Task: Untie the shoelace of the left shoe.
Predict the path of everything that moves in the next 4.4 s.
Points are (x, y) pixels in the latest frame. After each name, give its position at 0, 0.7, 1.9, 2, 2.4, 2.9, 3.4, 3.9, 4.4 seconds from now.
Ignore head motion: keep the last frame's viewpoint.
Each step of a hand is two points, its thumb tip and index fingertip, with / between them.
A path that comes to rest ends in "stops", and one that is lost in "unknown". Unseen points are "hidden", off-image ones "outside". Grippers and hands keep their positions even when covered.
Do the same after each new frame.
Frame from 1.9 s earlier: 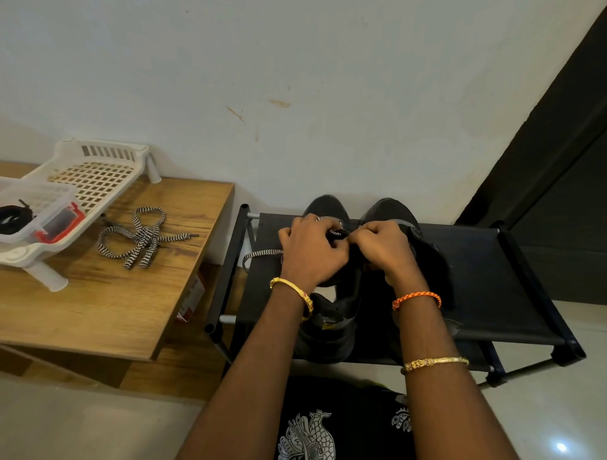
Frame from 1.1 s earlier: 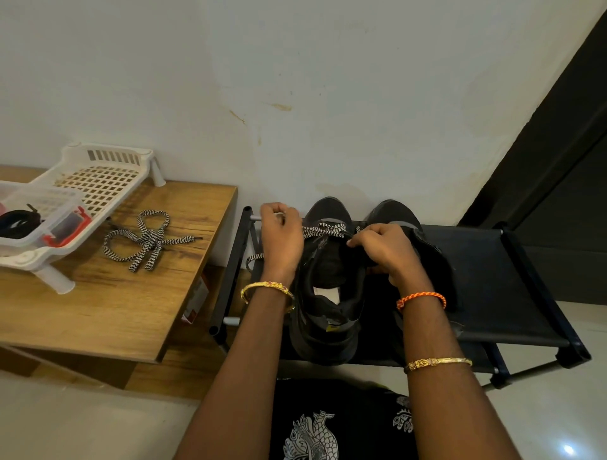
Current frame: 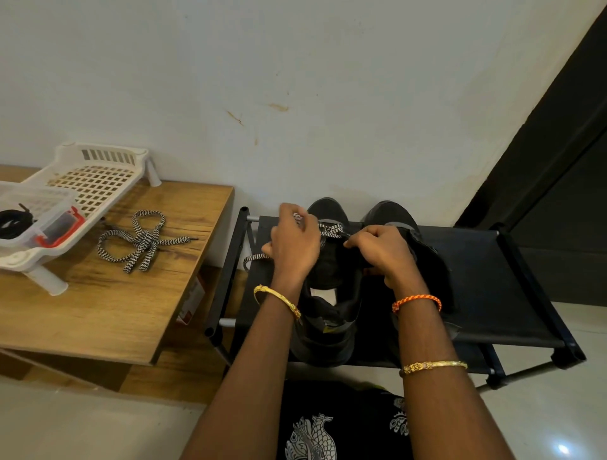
black-and-white striped shoelace: (328, 230) (320, 229) (316, 232) (316, 232) (313, 230) (310, 232) (323, 231) (309, 229) (327, 229)
left hand: (315, 219)/(318, 220) (298, 213)/(300, 225) (274, 223)/(240, 215) (289, 224)/(243, 211) (310, 235)/(286, 226) (318, 258)/(316, 250) (311, 255)/(311, 231) (310, 254)/(316, 234) (306, 255)/(313, 230)
right hand: (347, 241)/(347, 243) (347, 242)/(347, 243) (344, 240)/(345, 235) (344, 240)/(340, 226) (331, 239)/(325, 225) (329, 232)/(326, 231) (363, 233)/(358, 226) (322, 241)/(320, 234) (380, 204)/(383, 204)

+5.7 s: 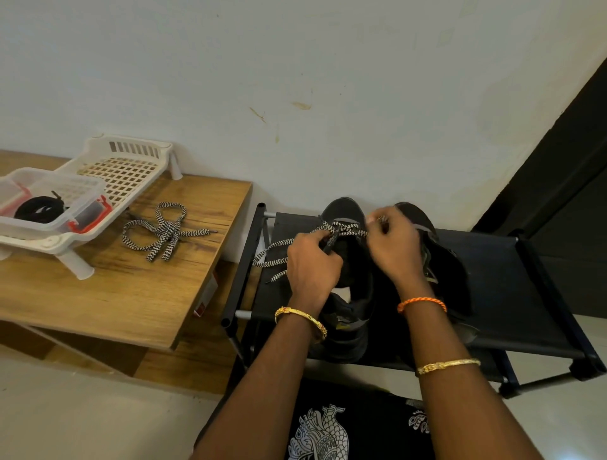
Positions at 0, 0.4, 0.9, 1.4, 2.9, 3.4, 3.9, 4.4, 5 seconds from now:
black-and-white striped shoelace: (341, 229) (340, 228) (352, 228) (361, 232) (365, 227) (357, 225) (344, 223) (358, 229) (346, 222)
left hand: (328, 252)/(330, 228) (334, 242)/(329, 228) (345, 223)/(347, 212) (347, 227)/(355, 223) (350, 226)/(350, 226) (352, 221)/(347, 222) (306, 196)/(307, 197) (351, 229)/(351, 226) (321, 199)/(326, 202)
right hand: (370, 219)/(365, 218) (364, 222)/(362, 228) (377, 222)/(384, 207) (369, 243)/(364, 245) (362, 247)/(363, 245) (364, 246)/(363, 245) (364, 248)/(365, 247) (364, 242)/(366, 247) (365, 248)/(367, 250)

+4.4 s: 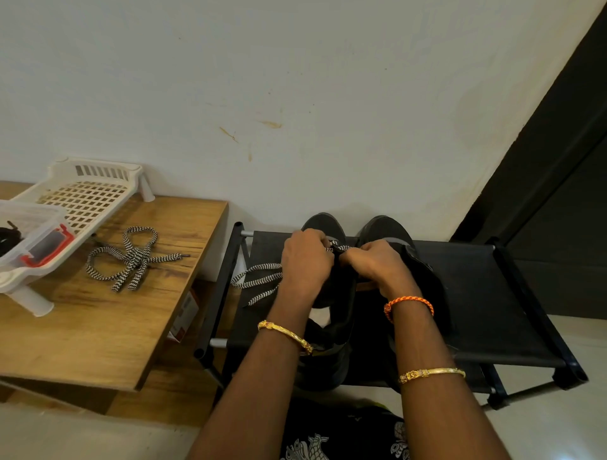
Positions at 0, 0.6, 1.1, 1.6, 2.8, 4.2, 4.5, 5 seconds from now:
black-and-white striped shoelace: (335, 247) (322, 241) (327, 246) (327, 245) (294, 244) (297, 243) (307, 244) (293, 242)
left hand: (328, 247)/(328, 243) (295, 218)/(301, 221) (314, 230)/(316, 229) (303, 244)/(310, 249) (307, 263)/(309, 251) (302, 269)/(313, 250) (302, 270)/(312, 256) (308, 269)/(313, 256)
right hand: (341, 259)/(344, 265) (342, 266)/(345, 267) (342, 263)/(346, 267) (343, 261)/(348, 269) (325, 240)/(322, 245) (332, 232)/(330, 235) (364, 207)/(367, 208) (318, 247)/(316, 246)

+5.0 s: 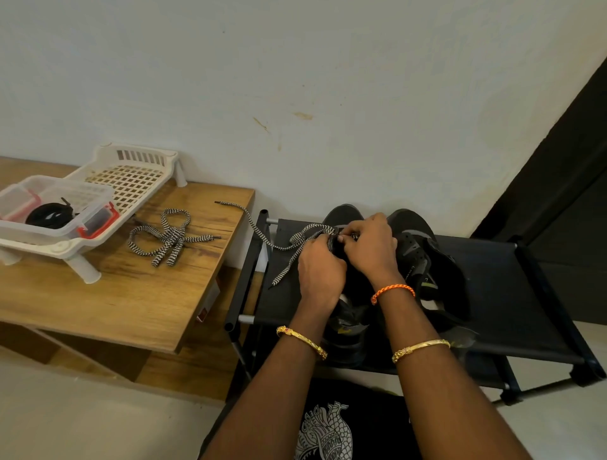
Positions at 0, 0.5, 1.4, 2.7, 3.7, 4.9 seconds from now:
black-and-white striped shoelace: (318, 230) (336, 231) (342, 230) (363, 232) (347, 228) (336, 225)
left hand: (332, 255)/(337, 243) (328, 256)/(333, 241) (327, 256)/(333, 242) (344, 233)/(354, 218) (331, 224)/(332, 227) (319, 206)/(321, 203)
right hand: (342, 235)/(339, 234) (388, 201)/(386, 199) (386, 214)/(387, 209) (359, 255)/(362, 245) (370, 240)/(374, 242) (372, 241)/(375, 247)

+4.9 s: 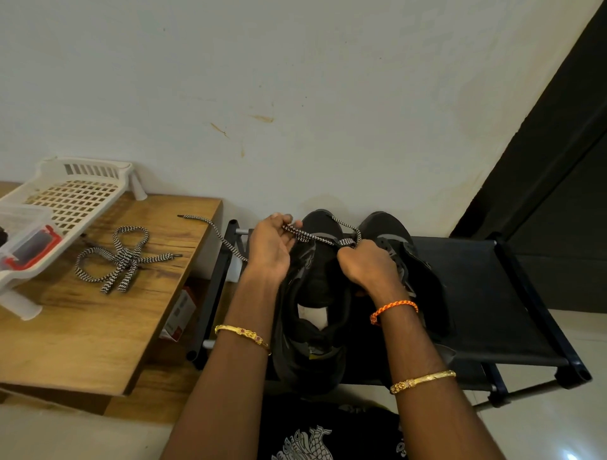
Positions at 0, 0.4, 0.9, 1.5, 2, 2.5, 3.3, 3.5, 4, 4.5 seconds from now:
black-and-white striped shoelace: (305, 235) (337, 241) (301, 234) (333, 241) (298, 235) (272, 255) (302, 241) (281, 242) (269, 245) (289, 242)
left hand: (286, 216)/(288, 213) (325, 239)/(329, 240) (271, 217)/(273, 210) (321, 237)/(325, 239) (260, 227)/(263, 218) (321, 238)/(324, 241) (292, 227)/(253, 213) (325, 258)/(298, 240) (313, 266)/(302, 245) (313, 271)/(301, 249)
right hand: (345, 250)/(351, 254) (341, 246)/(349, 251) (343, 251)/(348, 256) (339, 247)/(347, 255) (343, 251)/(349, 258) (338, 248)/(346, 257) (340, 254)/(346, 259) (330, 244)/(327, 237) (317, 235)/(312, 233) (313, 234)/(314, 234)

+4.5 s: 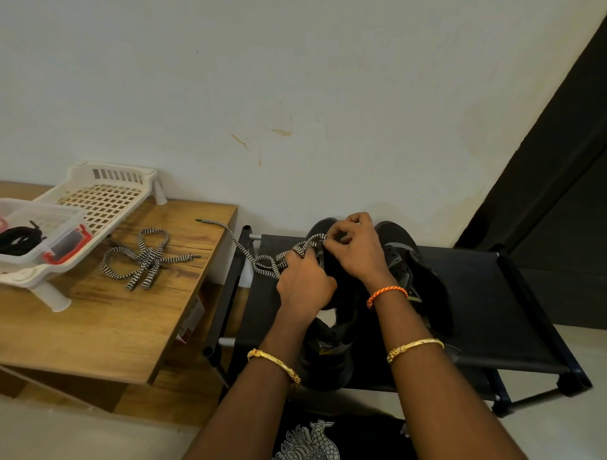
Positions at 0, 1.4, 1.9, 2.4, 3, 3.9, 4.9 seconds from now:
black-and-white striped shoelace: (302, 247) (306, 243) (316, 244) (318, 239) (316, 247) (341, 257) (408, 171)
left hand: (324, 275)/(312, 254) (319, 271)/(314, 247) (318, 272)/(314, 255) (321, 272)/(316, 254) (320, 271)/(315, 257) (324, 271)/(312, 257) (309, 230)/(322, 222)
right hand: (325, 240)/(326, 240) (331, 238)/(330, 230) (340, 227)/(338, 224) (329, 234)/(330, 237) (332, 247)/(332, 248) (346, 218)/(349, 228) (423, 135)/(422, 138)

